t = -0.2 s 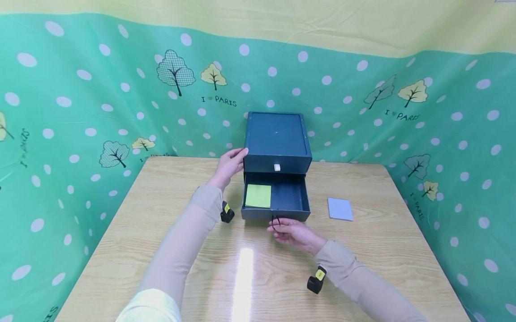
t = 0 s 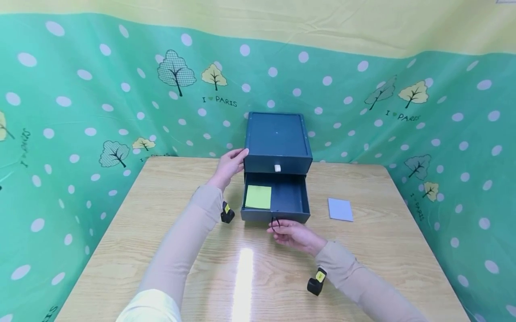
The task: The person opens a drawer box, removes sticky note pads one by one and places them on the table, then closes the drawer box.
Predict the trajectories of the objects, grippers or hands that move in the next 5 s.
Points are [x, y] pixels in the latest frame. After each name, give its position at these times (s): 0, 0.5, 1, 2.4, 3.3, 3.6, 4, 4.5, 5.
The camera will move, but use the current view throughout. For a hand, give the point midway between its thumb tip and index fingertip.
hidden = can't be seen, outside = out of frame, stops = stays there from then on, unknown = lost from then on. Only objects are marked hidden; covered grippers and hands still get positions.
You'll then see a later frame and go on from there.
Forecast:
green sticky note pad: [258, 197] [258, 199] [259, 200] [259, 207] stops
right hand: [269, 230] [268, 232] [269, 233] [270, 245] [273, 256] [275, 260] [274, 251] [268, 218] [258, 202]

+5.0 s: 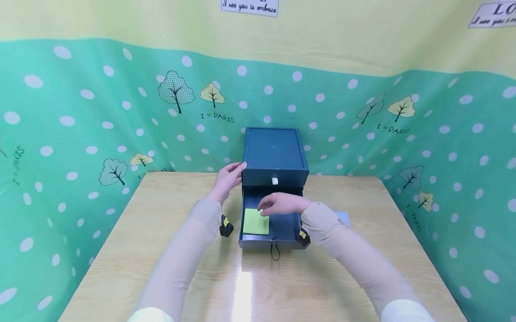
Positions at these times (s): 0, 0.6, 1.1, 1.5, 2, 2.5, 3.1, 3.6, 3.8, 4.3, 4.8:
green sticky note pad: [256, 221] [256, 221] [256, 221] [256, 221] [257, 219] [258, 219] [258, 219] [258, 217] [257, 216] [260, 212] [262, 210]
right hand: [257, 213] [259, 218] [260, 216] [260, 215] [260, 216] [264, 214] [263, 214] [262, 212] [263, 211] [267, 207] [268, 204]

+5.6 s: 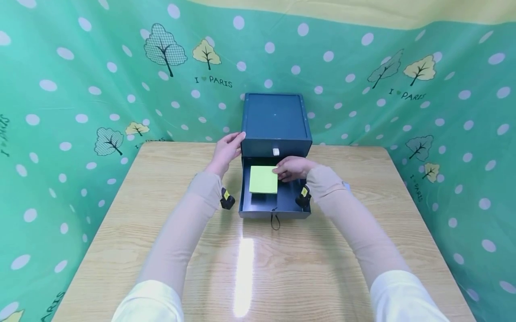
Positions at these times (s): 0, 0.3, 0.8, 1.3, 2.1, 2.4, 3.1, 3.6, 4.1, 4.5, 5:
green sticky note pad: [264, 179] [265, 178] [265, 179] [269, 179] [289, 178] [298, 177] [323, 181] [337, 186] [348, 199] [346, 210] [343, 218]
right hand: [270, 173] [272, 172] [273, 173] [277, 172] [296, 171] [306, 172] [328, 177] [345, 183] [355, 196] [353, 208] [351, 215]

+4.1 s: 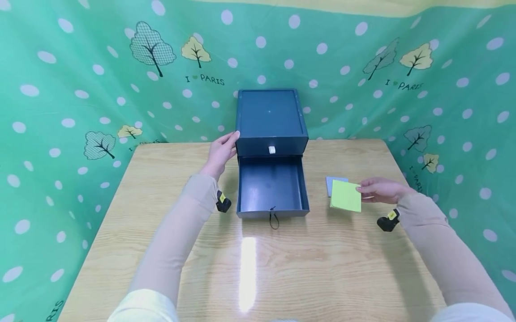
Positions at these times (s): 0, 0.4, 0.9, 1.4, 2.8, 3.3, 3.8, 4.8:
green sticky note pad: [346, 196] [344, 207] [342, 215] [339, 216] [341, 218] stops
right hand: [354, 192] [352, 204] [350, 211] [350, 213] [354, 214] [357, 212] [347, 204] [301, 194]

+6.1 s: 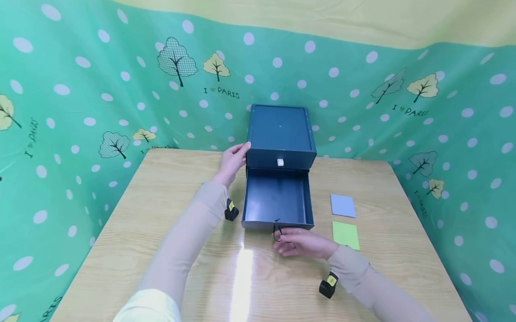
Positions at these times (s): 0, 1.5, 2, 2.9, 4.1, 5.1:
dark blue drawer with black loop pull: [277, 202] [278, 202] [278, 200] [278, 194] [278, 188] [278, 187]
right hand: [275, 241] [269, 243] [270, 233] [271, 219] [272, 211] [273, 206]

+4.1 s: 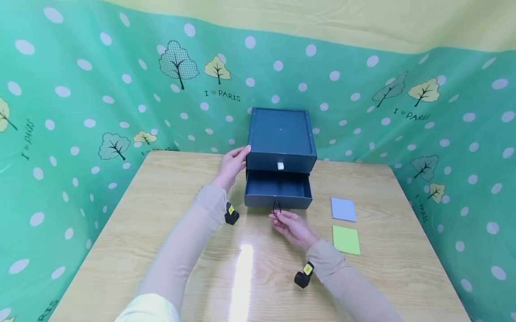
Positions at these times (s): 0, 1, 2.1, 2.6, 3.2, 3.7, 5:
dark blue drawer with black loop pull: [278, 191] [278, 190] [278, 182] stops
right hand: [272, 214] [274, 209] [273, 195] [271, 190] [272, 187] [272, 186] [276, 202]

